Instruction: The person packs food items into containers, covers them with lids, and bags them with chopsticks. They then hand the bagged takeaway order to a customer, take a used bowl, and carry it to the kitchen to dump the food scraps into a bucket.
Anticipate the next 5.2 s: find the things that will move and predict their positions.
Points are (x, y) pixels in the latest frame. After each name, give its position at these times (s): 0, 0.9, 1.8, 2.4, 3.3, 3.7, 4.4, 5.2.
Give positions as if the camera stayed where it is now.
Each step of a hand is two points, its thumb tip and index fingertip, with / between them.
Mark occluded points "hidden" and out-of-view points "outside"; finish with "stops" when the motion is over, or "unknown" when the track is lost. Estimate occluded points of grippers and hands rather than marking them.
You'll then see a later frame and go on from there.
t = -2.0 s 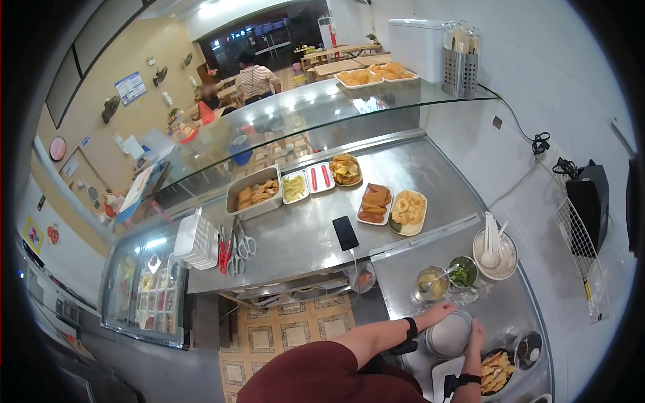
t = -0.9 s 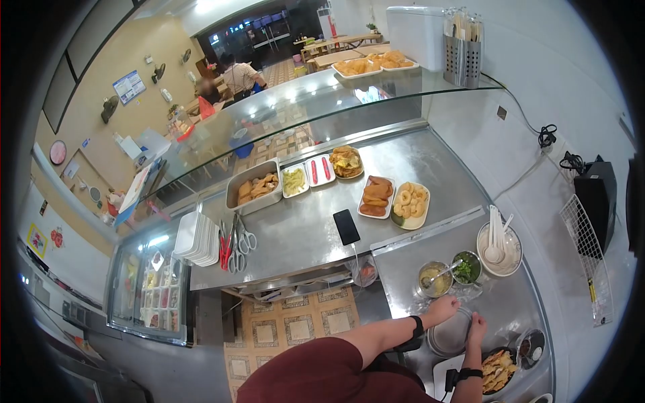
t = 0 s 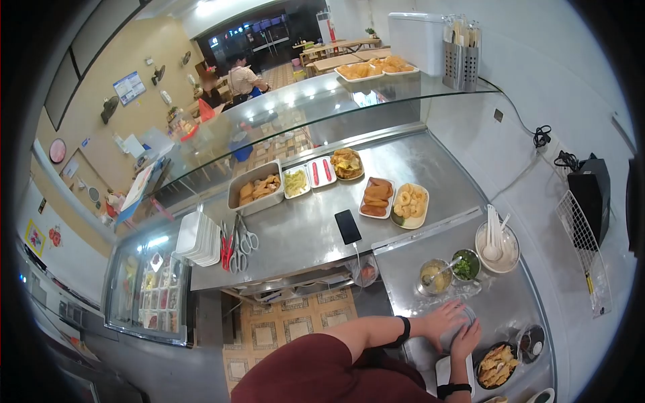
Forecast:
round porridge container with clear lid: (456, 327) (452, 313) stops
white rectangular tray: (450, 375) (450, 375) (450, 375) (450, 375) (450, 375) (457, 371) (448, 354) (506, 297)
clear round plastic lid: hidden hidden hidden hidden (503, 392) outside outside outside
left hand: (438, 349)/(466, 315) (435, 348)/(460, 317) (433, 344)/(460, 311) (432, 345)/(462, 312) (481, 344)/(483, 339) (456, 348)/(461, 340) (432, 326)/(432, 324) (491, 300)/(490, 300)

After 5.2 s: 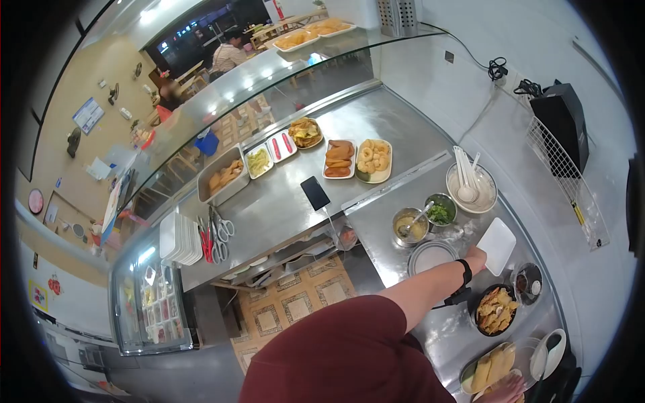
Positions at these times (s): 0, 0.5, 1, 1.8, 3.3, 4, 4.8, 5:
round porridge container with clear lid: (433, 260) (433, 260) (433, 266) (435, 207) (427, 281) stops
clear round plastic lid: (509, 371) (511, 355) (445, 320) (519, 328) (450, 358) (441, 332) stops
left hand: (480, 251)/(479, 251) (481, 275)/(484, 267) (408, 263)/(406, 263) (380, 211)/(373, 209) (404, 277)/(402, 275) stops
right hand: (516, 384)/(520, 385) (521, 375)/(525, 369) (457, 286)/(450, 288) (502, 218)/(491, 230) (478, 341)/(479, 333) (442, 305)/(437, 311) stops

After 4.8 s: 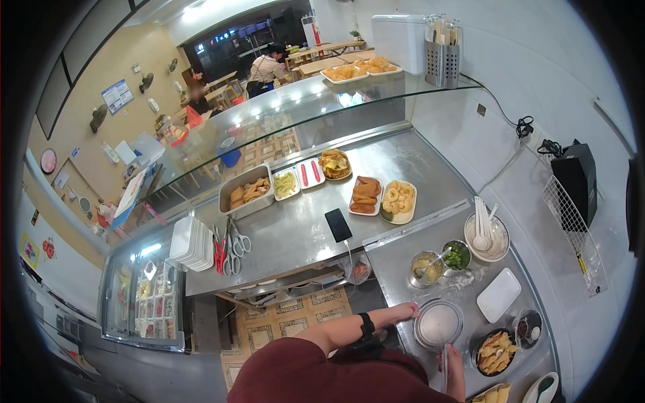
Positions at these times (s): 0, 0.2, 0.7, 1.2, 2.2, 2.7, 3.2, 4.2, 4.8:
clear round plastic lid: (444, 371) (444, 370) (444, 370) (442, 379) (504, 388) (497, 390) (477, 370) (464, 364) (466, 359)
right hand: (449, 345)/(443, 351) (449, 346)/(442, 350) (450, 345)/(444, 350) (452, 342)/(445, 348) (516, 358)/(516, 349) (507, 354)/(510, 341) (474, 319)/(465, 313) (458, 335)/(453, 345) (470, 333)/(461, 333)

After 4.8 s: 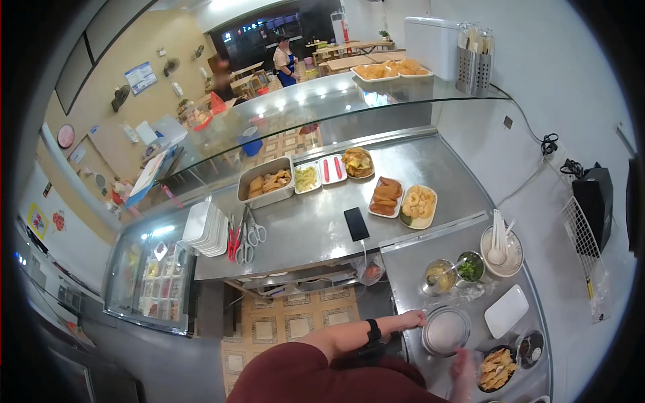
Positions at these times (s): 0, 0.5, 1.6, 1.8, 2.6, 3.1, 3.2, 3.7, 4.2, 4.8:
clear round plastic lid: (466, 377) (517, 373) (511, 368) (511, 368) (508, 369) (504, 369) (505, 369) outside (475, 379) outside
right hand: (474, 351)/(466, 350) (526, 367)/(534, 354) (522, 355)/(512, 348) (522, 354)/(511, 349) (522, 354)/(509, 348) (521, 354)/(508, 349) (518, 357)/(511, 350) (508, 379)/(506, 373) (483, 350)/(473, 342) (494, 383)/(491, 375)

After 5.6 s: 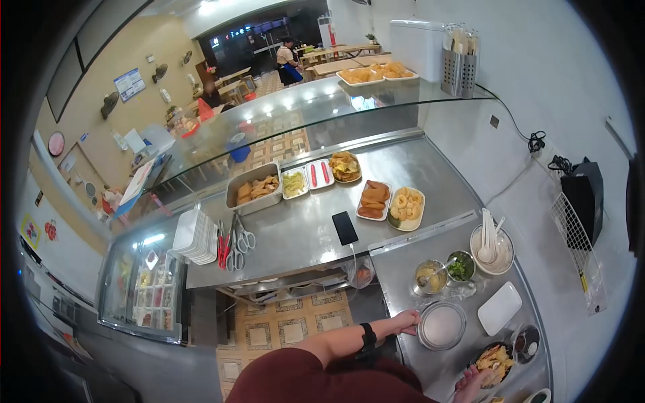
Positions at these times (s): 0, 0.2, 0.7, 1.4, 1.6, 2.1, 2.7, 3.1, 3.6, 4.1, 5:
clear round plastic lid: (478, 384) (479, 384) (479, 383) outside outside (453, 367) (465, 359) (492, 389) (488, 386) (482, 384) (480, 361)
right hand: (486, 370)/(472, 367) (487, 370)/(472, 367) (489, 370)/(471, 366) (500, 382)/(497, 375) (500, 387)/(500, 378) (451, 333)/(453, 322) (456, 329)/(456, 319) (502, 362)/(505, 354) (500, 357)/(497, 353) (497, 358)/(494, 351) (494, 366)/(490, 362)

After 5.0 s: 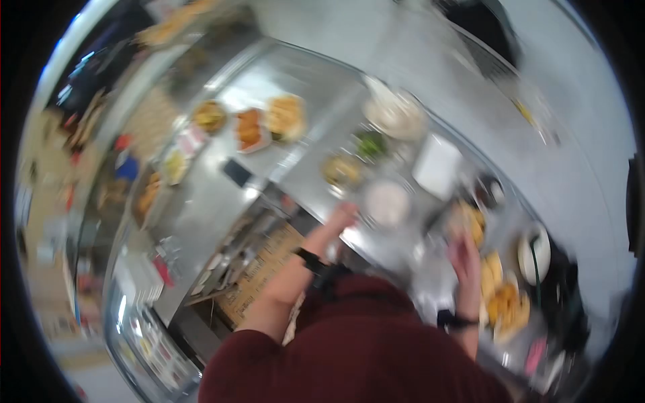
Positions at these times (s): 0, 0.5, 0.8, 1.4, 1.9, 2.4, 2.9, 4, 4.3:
clear round plastic lid: (448, 237) (447, 218) (421, 201) (440, 203) (504, 226) (489, 243) (444, 235) (438, 236) (438, 238)
black bowl of fried food: (465, 224) (465, 224) (465, 224) (465, 224) (465, 224) (460, 224) (436, 236) stops
left hand: (357, 208)/(356, 210) (336, 227)/(337, 226) (336, 228)/(337, 229) (356, 214)/(357, 216) (362, 219)/(363, 219) (439, 229)/(436, 221) (412, 235)/(410, 236) (422, 236)/(434, 220) (428, 260)/(442, 222)
right hand: (466, 236)/(461, 234) (457, 217)/(451, 213) (453, 210)/(446, 208) (463, 221)/(458, 217) (499, 253)/(511, 247) (482, 260)/(491, 249) (430, 265)/(434, 251) (462, 232)/(462, 224) (462, 234)/(462, 227)

